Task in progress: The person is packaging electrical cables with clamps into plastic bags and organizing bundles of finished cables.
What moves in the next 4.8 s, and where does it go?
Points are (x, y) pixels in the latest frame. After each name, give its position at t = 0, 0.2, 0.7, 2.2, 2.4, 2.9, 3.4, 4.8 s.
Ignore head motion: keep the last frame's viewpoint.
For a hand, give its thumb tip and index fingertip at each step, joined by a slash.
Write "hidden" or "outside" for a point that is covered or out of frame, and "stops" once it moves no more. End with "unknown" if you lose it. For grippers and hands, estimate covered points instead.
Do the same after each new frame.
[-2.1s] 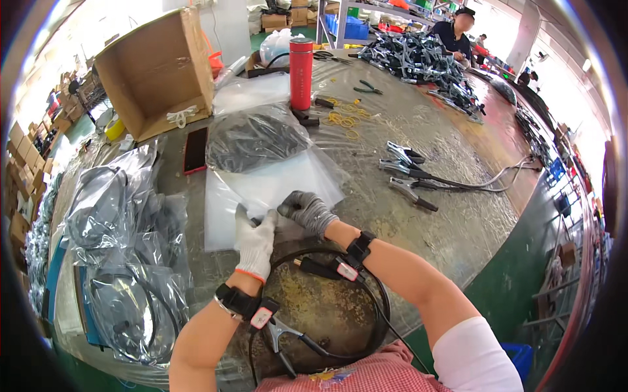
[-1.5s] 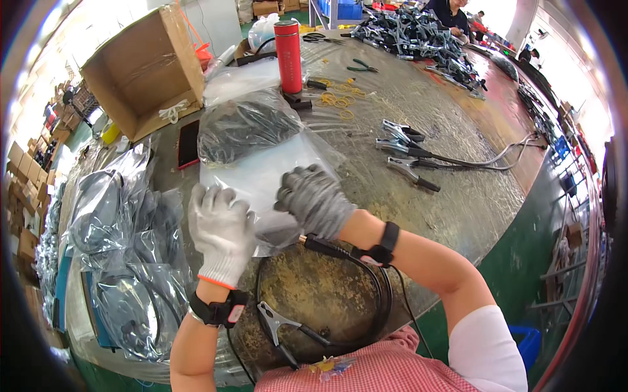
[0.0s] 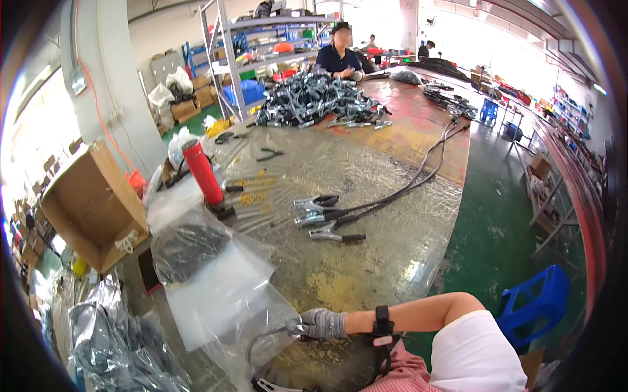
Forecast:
black cable with metal clamp: (314, 358) (307, 349) (287, 339) (293, 352) (300, 355) (289, 349) (283, 352) (301, 358)
clear plastic bag: (250, 333) (246, 321) (243, 312) (271, 330) (274, 334) (268, 333) (261, 334) (294, 355)
left hand: (267, 391)/(250, 373) (259, 381)/(245, 364) (218, 353)/(234, 351) (273, 379)/(244, 356) (276, 384)/(248, 361) outside/(258, 372) (270, 388)/(246, 367) (195, 332)/(206, 322)
right hand: (289, 327)/(291, 331) (286, 304)/(286, 314) (282, 303)/(280, 312) (316, 335)/(310, 348) (331, 339)/(326, 345) (323, 342)/(320, 348) (318, 342)/(314, 351) (363, 362)/(368, 360)

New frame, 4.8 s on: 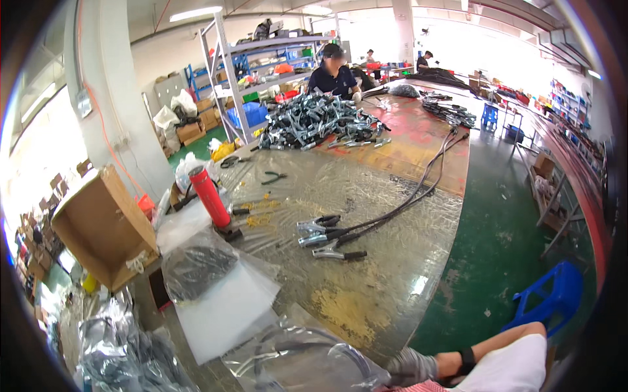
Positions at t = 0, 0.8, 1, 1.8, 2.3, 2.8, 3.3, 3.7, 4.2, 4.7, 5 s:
black cable with metal clamp: (304, 363) (254, 328) (254, 328) (266, 359) (264, 373) (263, 391) (223, 389) (202, 370) (186, 357) (61, 304) (106, 333)
clear plastic bag: (299, 363) (246, 326) (247, 323) (257, 346) (257, 370) (251, 391) (231, 379) (193, 370) (177, 346) (60, 294) (108, 328)
left hand: (206, 340)/(216, 332) (181, 364)/(180, 353) (206, 349)/(206, 331) (192, 349)/(209, 349) (214, 366)/(196, 349) outside/(234, 376) (215, 384)/(215, 372) (172, 346)/(156, 332) (117, 351)/(108, 341) (56, 300)/(48, 289) (109, 342)/(107, 339)
right hand: (367, 370)/(372, 368) (303, 244)/(295, 256) (276, 266)/(273, 250) (284, 352)/(257, 296) (268, 343)/(266, 332) (280, 365)/(274, 353) (324, 280)/(326, 283) (323, 298)/(328, 295) (327, 287)/(332, 284) (330, 288)/(334, 285) (333, 282)/(336, 279)

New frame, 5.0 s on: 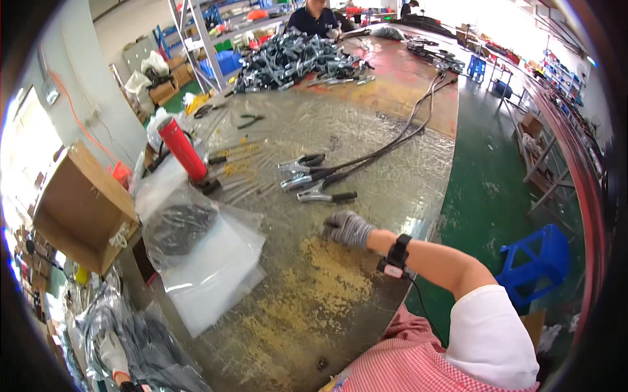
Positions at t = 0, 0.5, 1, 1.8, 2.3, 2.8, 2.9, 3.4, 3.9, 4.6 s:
black cable with metal clamp: (371, 157) (365, 161) (368, 163) (319, 248) (313, 274) (124, 300) (197, 219) (287, 342) (291, 347) (298, 357)
black cable with metal clamp: (381, 151) (375, 156) (379, 155) (368, 195) stops
left hand: (111, 337)/(108, 334) (247, 361)/(237, 346) (262, 357)/(245, 341) (267, 355)/(252, 330) (239, 374)/(232, 353) outside outside/(186, 371) (269, 382)/(259, 359) (270, 378)/(260, 356) (290, 347)/(269, 323)
right hand: (322, 232)/(325, 229) (332, 181)/(338, 171) (324, 176)/(322, 177) (321, 241)/(324, 239) (256, 376)/(258, 365) (294, 183)/(296, 192) (295, 193)/(293, 221) (297, 303)/(282, 286) (296, 298)/(279, 293) (273, 312)/(251, 305)

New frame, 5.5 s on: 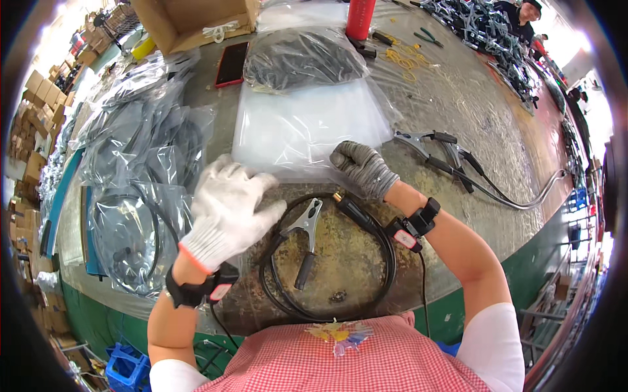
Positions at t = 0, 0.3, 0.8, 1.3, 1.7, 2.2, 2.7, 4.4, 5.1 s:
black cable with metal clamp: (328, 257) (328, 257) (328, 257) (327, 270) (327, 275) (340, 287) (335, 275) (128, 119) (132, 111)
clear plastic bag: (306, 132) (305, 141) (308, 136) (310, 174) (319, 223) (322, 244) (331, 240) (130, 111) (134, 104)
black cable with metal clamp: (491, 183) (491, 183) (491, 183) (491, 183) (491, 183) (491, 183) (491, 183) (491, 183) (508, 195)
left hand: (272, 202)/(263, 182) (285, 190)/(280, 155) (251, 156)/(248, 146) (267, 210)/(272, 188) (282, 286)/(287, 273) (267, 292)/(275, 335) (264, 294)/(282, 298) (124, 148)/(120, 143) (180, 195)/(177, 175)
right hand: (330, 162)/(332, 159) (333, 176)/(333, 167) (377, 154)/(381, 141) (361, 215)/(356, 206) (376, 271)/(370, 257) (404, 268)/(383, 274) (394, 282)/(379, 273) (461, 202)/(459, 197) (469, 156)/(479, 155)

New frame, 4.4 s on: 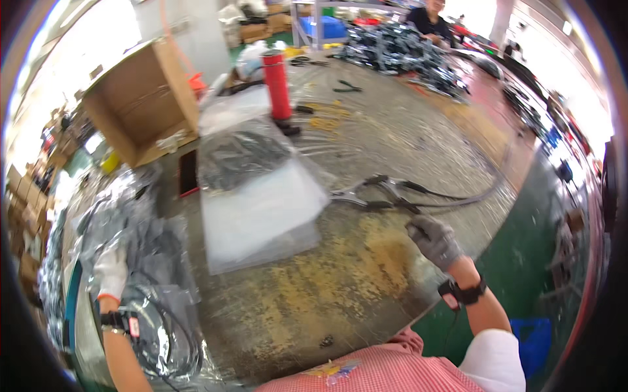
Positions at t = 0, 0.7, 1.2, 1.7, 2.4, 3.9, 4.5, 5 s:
black cable with metal clamp: (417, 206) (417, 206) (442, 229) (279, 217) (270, 267) (324, 321) (312, 319) (312, 319)
black cable with metal clamp: (442, 196) (465, 197) stops
left hand: (120, 256)/(116, 252) (178, 291)/(172, 277) (316, 297)/(306, 265) (109, 303)/(117, 288) (270, 352)/(260, 335) (299, 308)/(291, 278) (283, 270)/(267, 251) (232, 260)/(211, 249)
right hand: (412, 230)/(411, 225) (415, 183)/(426, 176) (375, 250)/(367, 247) (400, 224)/(406, 224) (377, 175)/(376, 203) (281, 251)/(282, 237) (279, 244)/(276, 239) (272, 233)/(272, 232)

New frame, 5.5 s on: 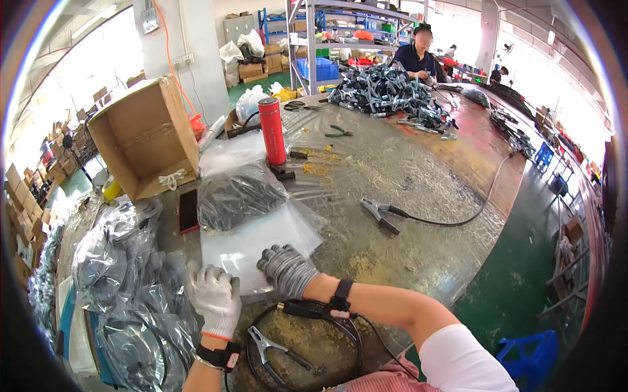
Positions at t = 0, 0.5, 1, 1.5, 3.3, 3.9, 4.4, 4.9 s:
black cable with metal clamp: (302, 348) (302, 348) (314, 352) (308, 341) (118, 260) stops
clear plastic bag: (257, 245) (254, 257) (270, 295) (280, 295) (119, 255) stops
black cable with metal clamp: (446, 224) (446, 224) (446, 224) (446, 224) (388, 274) (360, 325) (308, 330) (281, 343)
left hand: (234, 284)/(228, 282) (205, 300)/(208, 300) (254, 346)/(261, 333) (268, 352)/(255, 333) (248, 314)/(254, 300) (207, 343)/(206, 324) (292, 386)/(275, 384) (258, 353)/(234, 323)
right hand: (268, 282)/(264, 267) (300, 253)/(306, 252) (311, 307)/(310, 314) (340, 295)/(331, 300) (321, 314)/(321, 307) (307, 350)/(313, 335) (300, 268)/(303, 265) (308, 318)/(292, 303)

